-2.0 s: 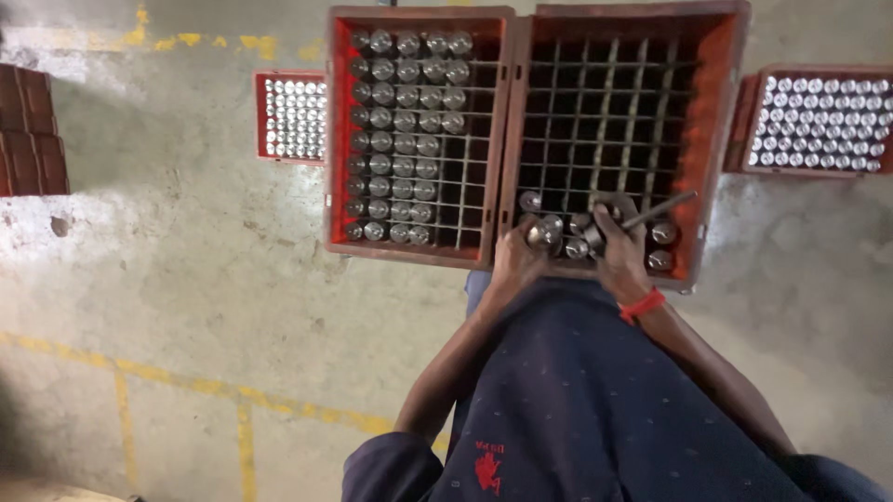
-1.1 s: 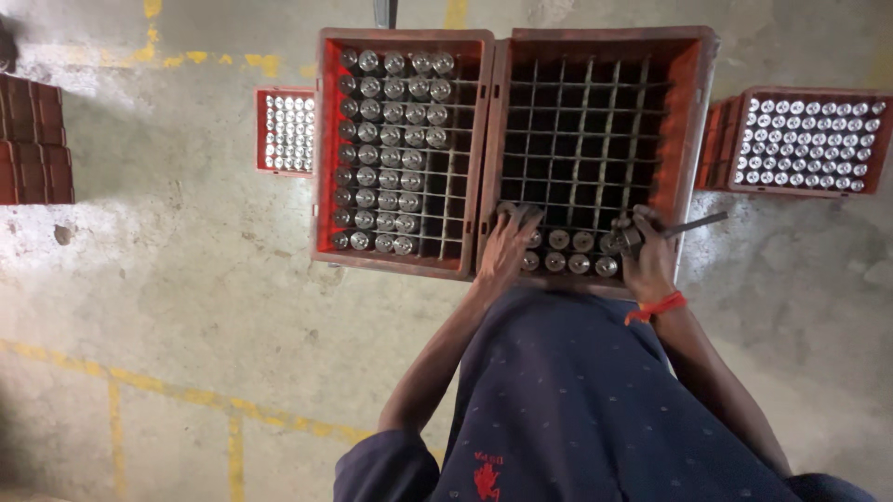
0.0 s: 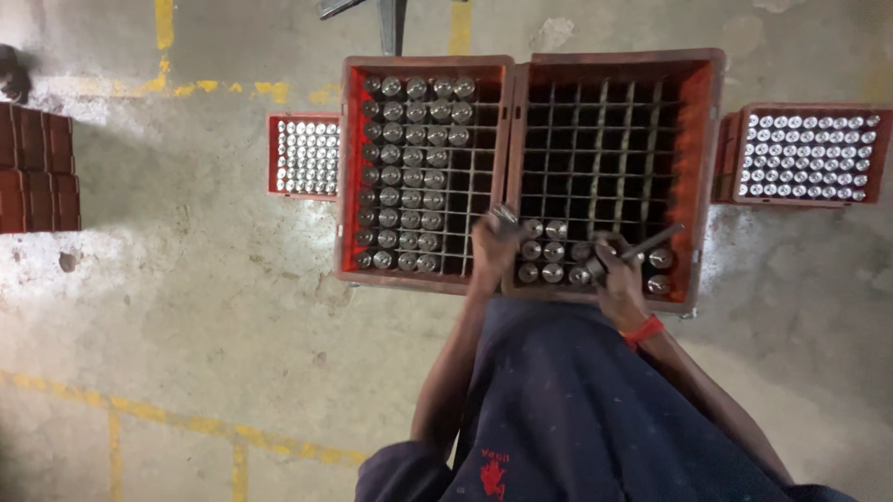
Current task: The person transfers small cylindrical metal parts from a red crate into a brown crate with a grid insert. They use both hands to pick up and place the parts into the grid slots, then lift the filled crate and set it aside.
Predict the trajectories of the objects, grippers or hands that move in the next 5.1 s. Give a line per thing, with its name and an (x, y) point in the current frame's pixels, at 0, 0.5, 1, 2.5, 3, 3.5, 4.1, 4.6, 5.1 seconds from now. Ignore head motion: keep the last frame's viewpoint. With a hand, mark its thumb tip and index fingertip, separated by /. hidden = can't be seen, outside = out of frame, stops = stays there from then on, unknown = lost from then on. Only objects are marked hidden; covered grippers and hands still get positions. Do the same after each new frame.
metal gauge tool with long rod: (625, 254) (624, 253) (689, 254) (627, 261) (703, 246) (699, 284) (656, 289) (632, 252) (649, 254)
shiny metal cylinder: (504, 219) (588, 280) (577, 231) (584, 226) stops
shiny metal cylinder: (458, 135) (458, 135) (458, 135) (586, 282) (602, 233) (609, 228) stops
shiny metal cylinder: (462, 113) (462, 113) (462, 113) (462, 113) (462, 113) (462, 113) (484, 156) (587, 279) (616, 280)
left hand: (529, 223)/(518, 214) (599, 297)/(591, 272) (553, 256)/(577, 230) (595, 298)/(589, 281) (586, 281)/(606, 231) (473, 131)/(459, 106) (487, 170)/(486, 145) (593, 296)/(589, 272) (623, 302)/(614, 276)
right hand: (599, 243)/(596, 237) (593, 245)/(591, 237) (659, 241)/(661, 231) (595, 248)/(594, 240) (685, 224)/(686, 216) (704, 253)/(685, 259) (624, 285)/(621, 275) (606, 236)/(608, 233) (622, 246)/(621, 239)

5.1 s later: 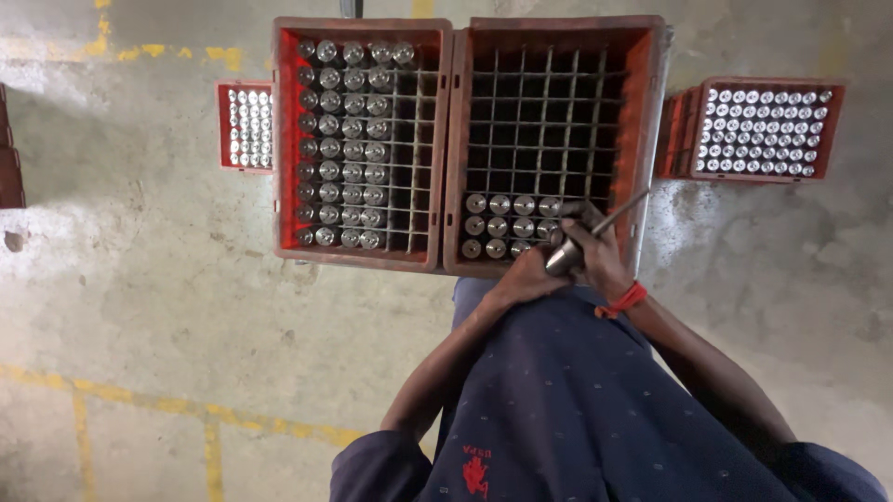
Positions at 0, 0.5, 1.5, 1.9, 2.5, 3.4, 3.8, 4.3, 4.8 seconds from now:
metal gauge tool with long rod: (596, 230) (672, 225) (619, 293) (588, 216) (639, 219) (634, 244) (590, 242) (575, 210) (595, 217)
shiny metal cylinder: (562, 258) (578, 210) stops
shiny metal cylinder: (403, 53) (403, 53) (402, 72) (505, 231) (563, 239) (603, 204) stops
shiny metal cylinder: (371, 219) (371, 219) (371, 219) (371, 219) (371, 219) (371, 219) (358, 220) (526, 239) (553, 246)
left hand: (571, 280)/(564, 253) (558, 232)/(578, 205) (430, 94)/(408, 68) (521, 241)/(510, 215) (565, 261)/(563, 226) (395, 225)/(376, 207) (384, 231)/(362, 208) (530, 249)/(525, 229) (562, 267)/(546, 243)
right hand: (569, 222)/(568, 215) (657, 203)/(654, 196) (610, 271)/(595, 270) (560, 205)/(559, 195) (618, 196)/(617, 187) (595, 244)/(602, 224) (551, 256)/(555, 228) (549, 199)/(549, 189) (568, 210)/(566, 198)

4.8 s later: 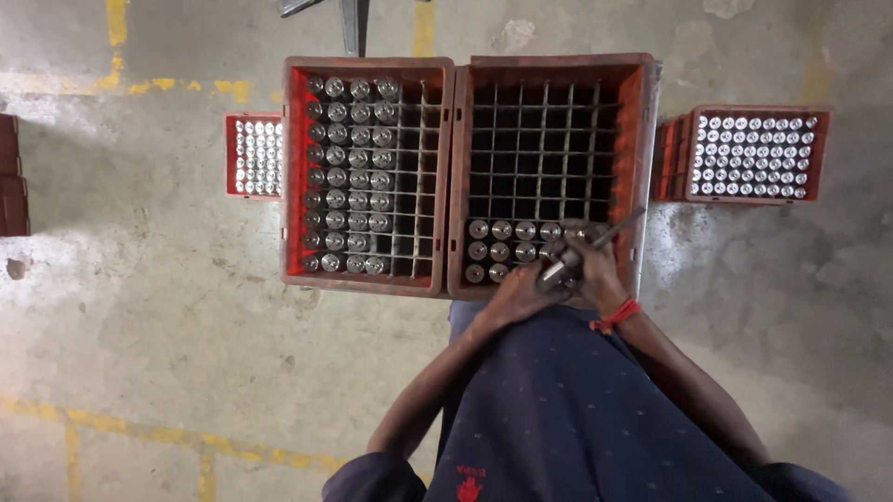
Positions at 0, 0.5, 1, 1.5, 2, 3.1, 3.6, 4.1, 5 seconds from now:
metal gauge tool with long rod: (594, 244) (631, 248) (596, 257) (560, 257) (570, 250) (591, 256) (573, 238) (595, 242) (610, 255)
shiny metal cylinder: (554, 273) (480, 208) stops
shiny metal cylinder: (375, 265) (375, 265) (400, 249) (424, 233) (535, 272) (500, 206) stops
shiny metal cylinder: (378, 223) (378, 223) (378, 223) (378, 223) (378, 223) (374, 223) (500, 253) (551, 273) (525, 207)
left hand: (564, 294)/(547, 269) (478, 228)/(490, 203) (390, 260)/(382, 249) (456, 241)/(450, 235) (547, 284)/(535, 265) (394, 232)/(377, 220) (511, 256)/(506, 238) (563, 295)/(557, 275) (392, 205)/(372, 188)
right hand: (568, 237)/(566, 226) (608, 235)/(607, 226) (581, 241)/(572, 247) (545, 245)/(539, 238) (540, 241)/(540, 233) (579, 238)/(567, 245) (546, 226)/(548, 218) (574, 233)/(568, 223) (576, 262)/(587, 239)

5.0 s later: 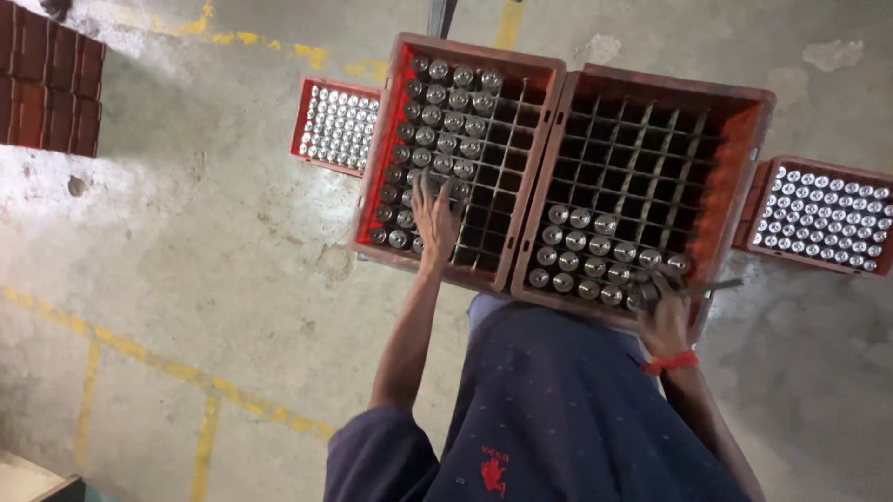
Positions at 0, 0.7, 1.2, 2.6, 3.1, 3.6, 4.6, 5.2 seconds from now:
metal gauge tool with long rod: (673, 290) (637, 271) (657, 285) (645, 294) (638, 273) (731, 276) (661, 299) (643, 271)
shiny metal cylinder: (460, 191) (564, 270) (615, 302) (632, 230) stops
shiny metal cylinder: (465, 169) (465, 169) (465, 169) (467, 185) (594, 292) (638, 250) (659, 236) (659, 236)
shiny metal cylinder: (470, 148) (470, 148) (470, 148) (470, 148) (470, 148) (470, 148) (463, 156) (596, 288)
left hand: (464, 197)/(449, 177) (578, 278)/(570, 259) (616, 324)/(610, 296) (470, 199)/(465, 175) (592, 305)/(591, 286) (624, 268)/(633, 241) (484, 158)/(464, 141) (591, 305)/(590, 278)
right hand: (634, 290)/(651, 269) (614, 255)/(615, 249) (637, 269)/(635, 261) (618, 286)/(624, 271) (616, 257)/(615, 248) (714, 253)/(718, 245) (640, 277)/(644, 266) (618, 255)/(616, 249)

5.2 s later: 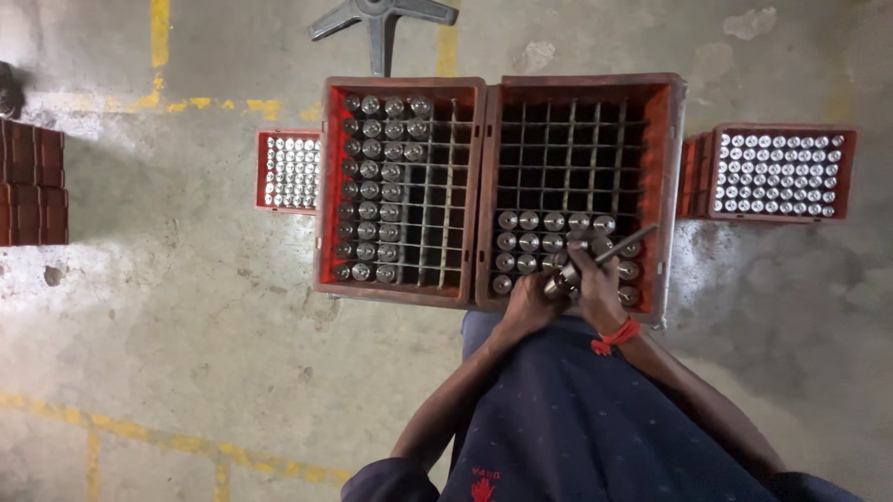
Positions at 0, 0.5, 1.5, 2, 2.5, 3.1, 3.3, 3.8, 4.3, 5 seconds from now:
metal gauge tool with long rod: (600, 258) (674, 255) (633, 287) (603, 266) (603, 260) (664, 241) (649, 253) (633, 286) (605, 273) (596, 250)
shiny metal cylinder: (561, 283) (591, 263) (632, 225) stops
shiny metal cylinder: (414, 151) (414, 151) (417, 151) (506, 240) (572, 287) (513, 207) (506, 196) stops
shiny metal cylinder: (417, 130) (417, 130) (417, 130) (417, 130) (417, 130) (417, 130) (417, 130) (420, 126) (460, 196) (567, 283)
left hand: (562, 300)/(557, 275) (593, 283)/(589, 246) (432, 153)/(418, 136) (532, 246)/(524, 234) (576, 306)/(568, 286) (515, 227)/(506, 197) (498, 212)/(515, 188) (435, 129)/(418, 108) (491, 196)/(488, 196) (570, 305)/(557, 287)
right hand: (574, 248)/(571, 242) (652, 234)/(654, 224) (611, 271)/(608, 262) (577, 253)/(578, 246) (577, 253)/(575, 245) (642, 220)/(644, 213) (620, 240)/(622, 227) (612, 265)/(612, 257) (587, 260)/(584, 250) (573, 249)/(567, 240)

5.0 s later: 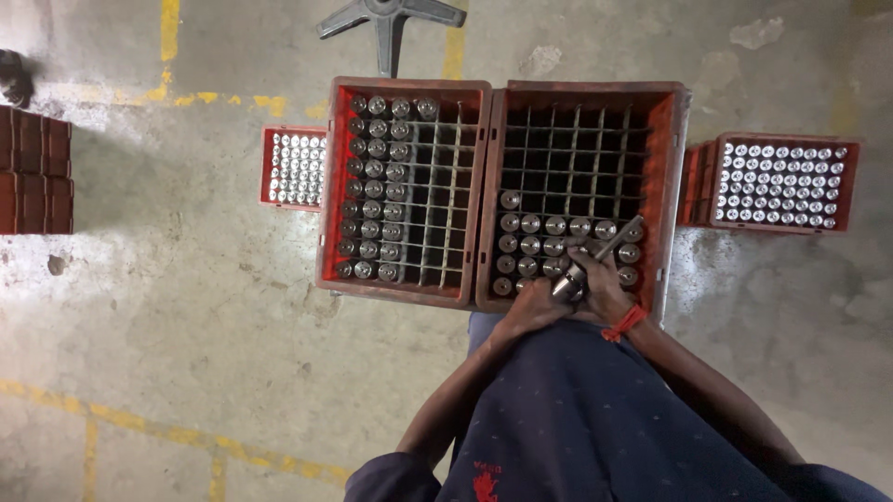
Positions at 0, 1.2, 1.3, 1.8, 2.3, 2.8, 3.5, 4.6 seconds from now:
metal gauge tool with long rod: (597, 255) (663, 294) (653, 295) (638, 309) (601, 260) (660, 248) (638, 272) (611, 270)
shiny metal cylinder: (567, 287) (536, 201) stops
shiny metal cylinder: (427, 107) (427, 107) (427, 107) (436, 142) (561, 281) (551, 233) (557, 203) (557, 203)
shiny metal cylinder: (389, 251) (389, 251) (389, 251) (389, 251) (389, 251) (389, 251) (389, 251) (576, 293)
left hand: (570, 309)/(557, 291) (450, 131)/(437, 116) (443, 124)/(419, 92) (447, 147)/(429, 126) (563, 299)/(560, 279) (556, 244)/(544, 211) (401, 259)/(382, 243) (589, 313)/(582, 289)
right hand: (574, 253)/(568, 245) (671, 264)/(656, 263) (651, 268)/(634, 272) (622, 289)/(613, 287) (574, 250)/(575, 241) (639, 228)/(638, 220) (632, 246)/(621, 253) (583, 260)/(581, 250)

